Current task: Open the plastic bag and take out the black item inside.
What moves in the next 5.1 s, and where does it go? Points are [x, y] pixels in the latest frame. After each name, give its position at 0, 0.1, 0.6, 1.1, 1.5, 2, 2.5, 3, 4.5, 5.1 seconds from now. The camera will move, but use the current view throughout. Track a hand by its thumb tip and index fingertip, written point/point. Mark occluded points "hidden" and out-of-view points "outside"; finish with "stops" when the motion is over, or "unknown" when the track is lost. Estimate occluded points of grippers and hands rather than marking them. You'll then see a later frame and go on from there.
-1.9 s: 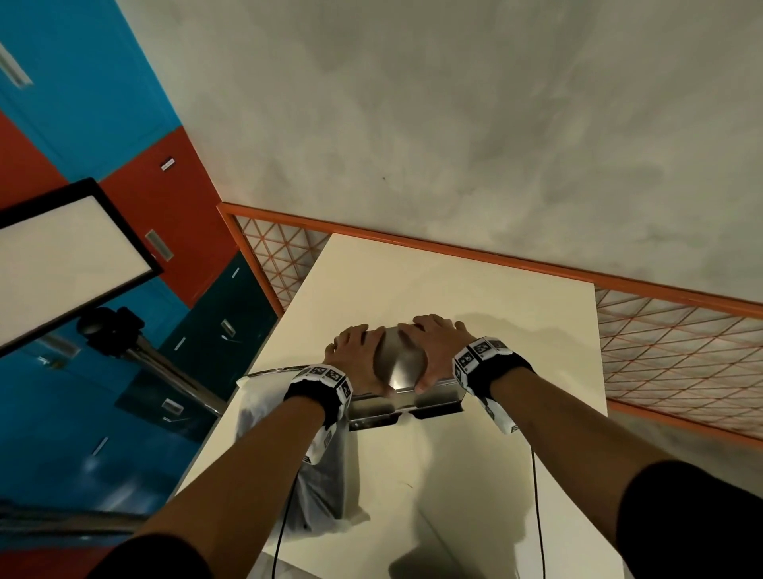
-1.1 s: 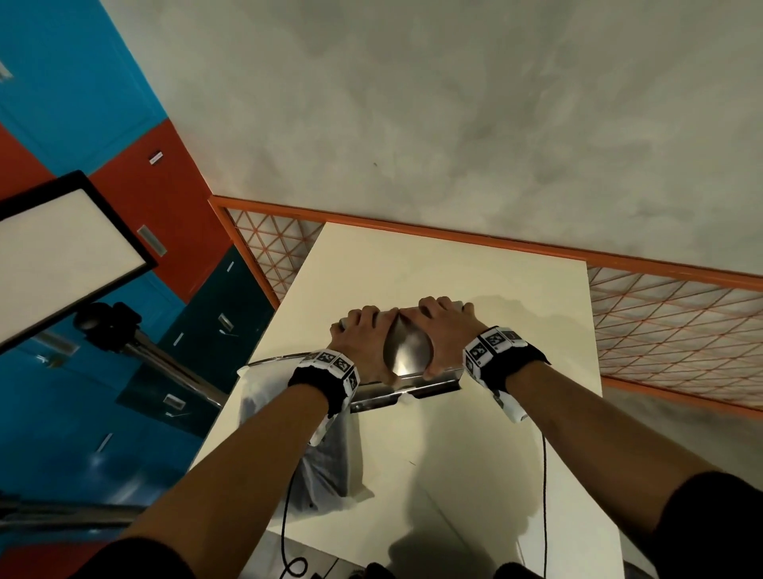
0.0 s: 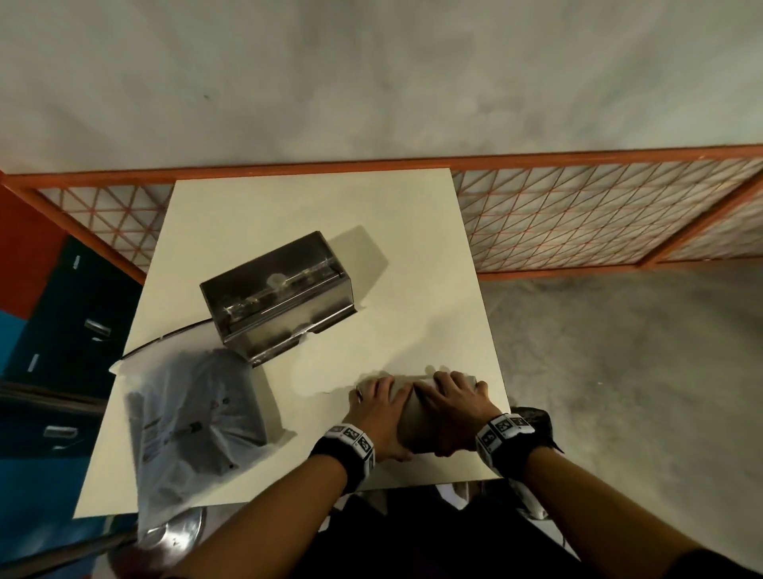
metal box lid: [417, 413] [423, 417] [440, 418] [435, 415] [380, 427] [310, 449] stops
translucent plastic zip bag: [197, 420] [197, 420] [197, 420] [197, 420] [197, 420] [177, 410] [178, 420] [142, 406] [188, 373] [208, 380]
bundle of black straws: [209, 415] [209, 415] [209, 415] [209, 415] [209, 415] [175, 416] [168, 427] [127, 424] [173, 377] [186, 386]
left hand: [413, 457]/[408, 385] [416, 459]/[411, 389] [424, 462]/[421, 391] [426, 464]/[422, 393] [370, 418]/[366, 389] [181, 424]/[150, 415] [188, 421]/[154, 436] [184, 434]/[167, 419] [130, 367]/[121, 363] [171, 355]/[156, 342]
right hand: [439, 458]/[418, 384] [442, 463]/[421, 387] [451, 467]/[434, 393] [443, 460]/[436, 395] [392, 422]/[393, 386] [250, 413]/[267, 413] [217, 430]/[229, 406] [199, 425]/[193, 360] [243, 283]/[245, 303] [233, 297]/[239, 296]

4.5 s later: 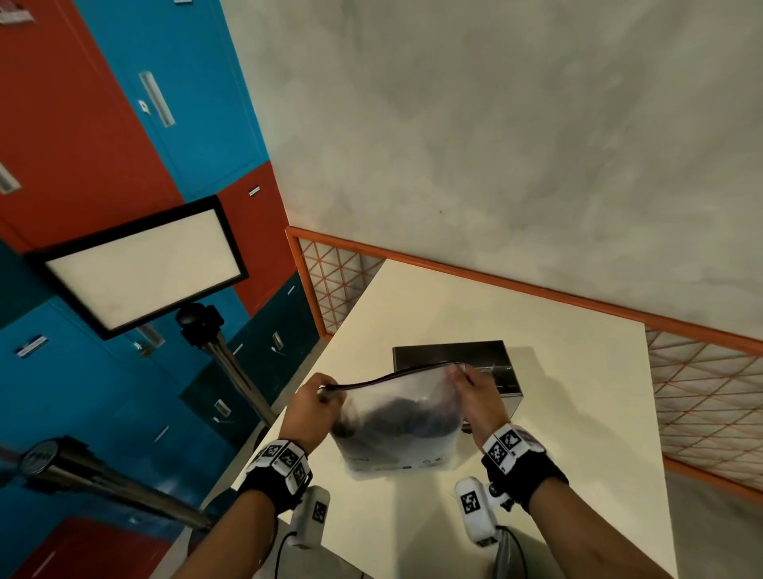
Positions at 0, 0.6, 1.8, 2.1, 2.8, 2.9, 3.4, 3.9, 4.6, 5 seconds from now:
translucent plastic zip bag: [397, 421] [408, 435] [438, 443] [446, 443] [430, 443] [422, 447] [421, 443] [419, 451] stops
bundle of black straws: [401, 421] [405, 435] [446, 438] [445, 440] [426, 435] [419, 441] [420, 436] [417, 450] [411, 451] [411, 449]
left hand: [343, 393]/[338, 387] [373, 398]/[366, 383] [461, 376]/[465, 374] [451, 379]/[453, 377] [413, 373]/[416, 373] [415, 374]/[415, 373] [391, 375]/[392, 378] [373, 374]/[377, 376] [358, 386]/[366, 377] [355, 387]/[364, 384]
right hand: [448, 365]/[442, 382] [438, 374]/[435, 374] [471, 375]/[454, 376] [483, 379]/[470, 395] [458, 363]/[451, 354] [430, 375]/[420, 368] [441, 387]/[429, 381] [390, 378]/[396, 378] [377, 378]/[382, 382] [376, 379]/[380, 382]

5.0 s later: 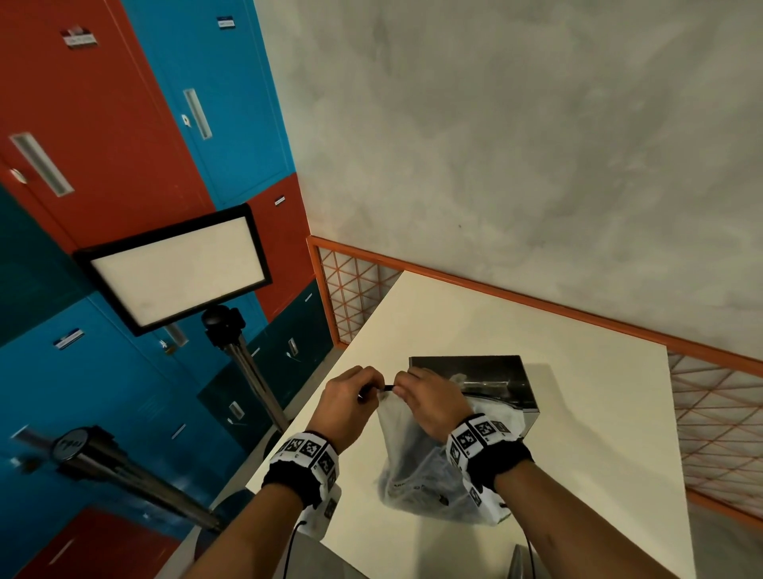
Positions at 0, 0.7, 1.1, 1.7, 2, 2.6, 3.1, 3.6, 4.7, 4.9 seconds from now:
translucent plastic zip bag: [429, 460] [427, 451] [419, 444] [414, 420] [414, 430] [428, 445] [424, 451] [424, 464] [426, 471] [417, 460]
bundle of black straws: [426, 458] [425, 449] [420, 442] [415, 424] [416, 409] [423, 425] [426, 424] [419, 448] [429, 450] [417, 436]
left hand: [373, 393]/[383, 390] [363, 387]/[372, 386] [365, 381]/[370, 379] [365, 375]/[369, 361] [379, 399]/[375, 362] [403, 458]/[406, 400] [399, 413]/[385, 402] [406, 398]/[408, 422] [394, 425]/[374, 451] [404, 438]/[386, 461]
right hand: [395, 386]/[398, 390] [407, 386]/[412, 387] [429, 379]/[434, 383] [473, 369]/[462, 365] [464, 401]/[455, 371] [467, 450]/[454, 412] [450, 422]/[442, 414] [436, 427]/[430, 396] [453, 432]/[441, 418] [435, 438]/[427, 427]

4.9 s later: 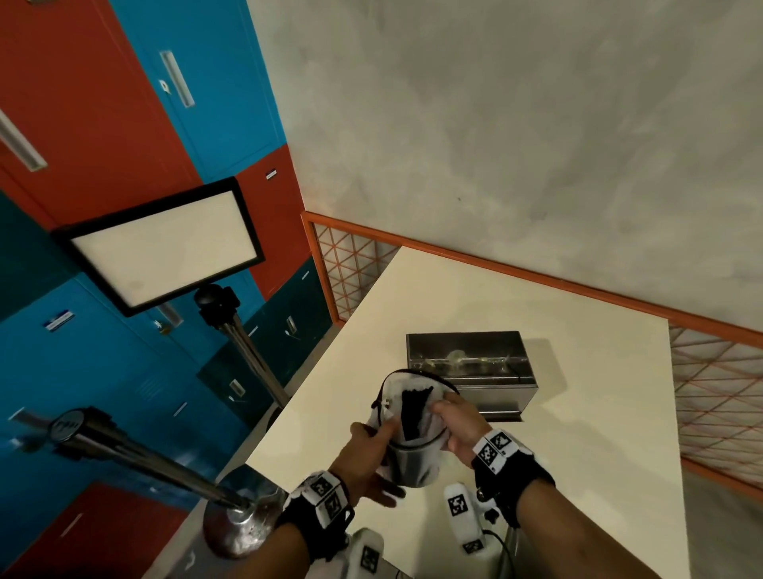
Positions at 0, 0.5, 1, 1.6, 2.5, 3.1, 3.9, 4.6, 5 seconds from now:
translucent plastic zip bag: [414, 437] [414, 427] [417, 435] [416, 437] [426, 451] [424, 449] [417, 447] [404, 436] [409, 450]
bundle of black straws: [414, 413] [416, 397] [427, 412] [422, 411] [429, 420] [438, 423] [432, 441] [416, 420] [413, 419]
left hand: [400, 416]/[383, 439] [391, 425]/[387, 404] [399, 446]/[381, 428] [397, 405]/[396, 386] [406, 405]/[407, 434] [404, 434]/[388, 406] [393, 403]/[401, 410] [366, 427]/[369, 415] [376, 446]/[375, 427]
right hand: [432, 415]/[424, 404] [438, 418]/[428, 405] [444, 438]/[444, 407] [438, 432]/[429, 381] [445, 422]/[448, 401] [458, 455]/[457, 410] [450, 428]/[435, 401] [466, 427]/[458, 397] [422, 472]/[434, 414]

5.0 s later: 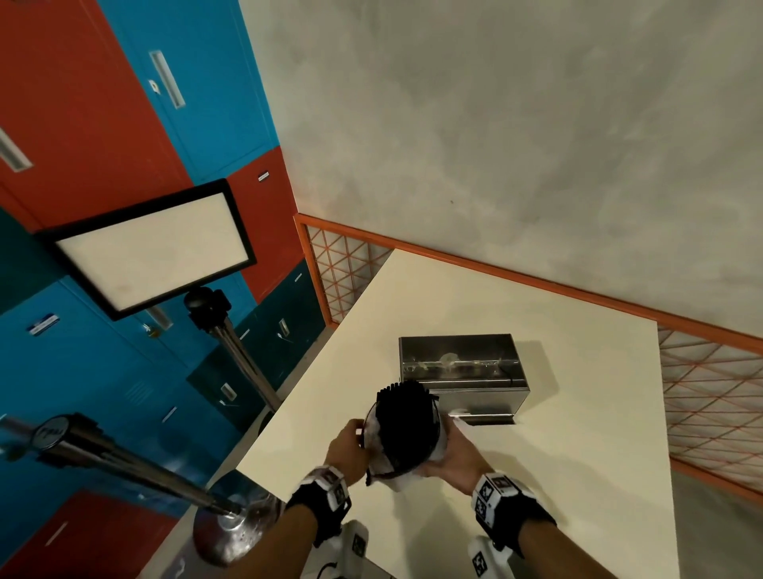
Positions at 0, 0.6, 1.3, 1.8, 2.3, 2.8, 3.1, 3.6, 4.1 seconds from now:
translucent plastic zip bag: [402, 454] [416, 454] [404, 456] [407, 451] [414, 464] [415, 457] [410, 455] [418, 465] [446, 456]
bundle of black straws: [405, 423] [409, 422] [392, 414] [389, 421] [402, 428] [395, 421] [390, 427] [412, 426] [421, 404]
left hand: [368, 450]/[368, 431] [410, 480]/[380, 399] [379, 440]/[372, 412] [379, 444]/[377, 408] [377, 448]/[374, 406] [384, 454]/[379, 399] [391, 489]/[376, 400] [401, 469]/[392, 411] [419, 438]/[412, 399]
right hand: [414, 477]/[427, 418] [422, 480]/[432, 420] [452, 417]/[446, 411] [430, 438]/[414, 422] [421, 500]/[428, 438] [417, 474]/[421, 410] [396, 475]/[407, 405] [417, 489]/[426, 424] [428, 443]/[439, 388]

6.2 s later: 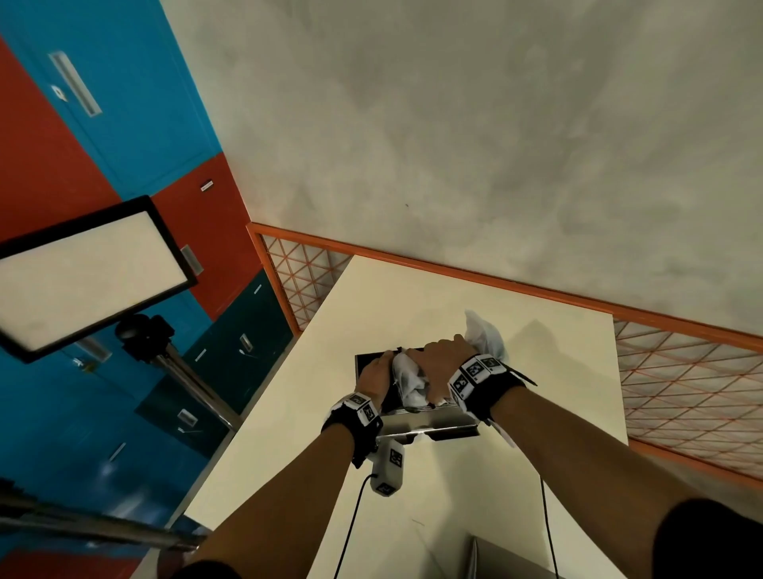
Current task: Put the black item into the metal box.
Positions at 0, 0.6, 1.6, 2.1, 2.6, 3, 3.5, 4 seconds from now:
translucent plastic zip bag: [444, 364] [441, 373] [436, 370] [430, 360] [423, 357] [440, 367] [432, 363] [422, 359]
bundle of black straws: [399, 382] [391, 385] [421, 388] [415, 384] [408, 388] [417, 391] [415, 390] [408, 391]
left hand: [397, 351]/[397, 363] [407, 405]/[388, 373] [389, 369]/[398, 377] [390, 372]/[398, 378] [395, 371]/[394, 371] [389, 370]/[392, 384] [389, 367]/[397, 374] [386, 365]/[398, 373]
right hand: [427, 397]/[418, 364] [436, 408]/[424, 379] [459, 336]/[478, 327] [450, 321]/[462, 317] [440, 318]/[445, 306] [458, 330]/[476, 318] [451, 318]/[463, 312] [438, 312]/[449, 320]

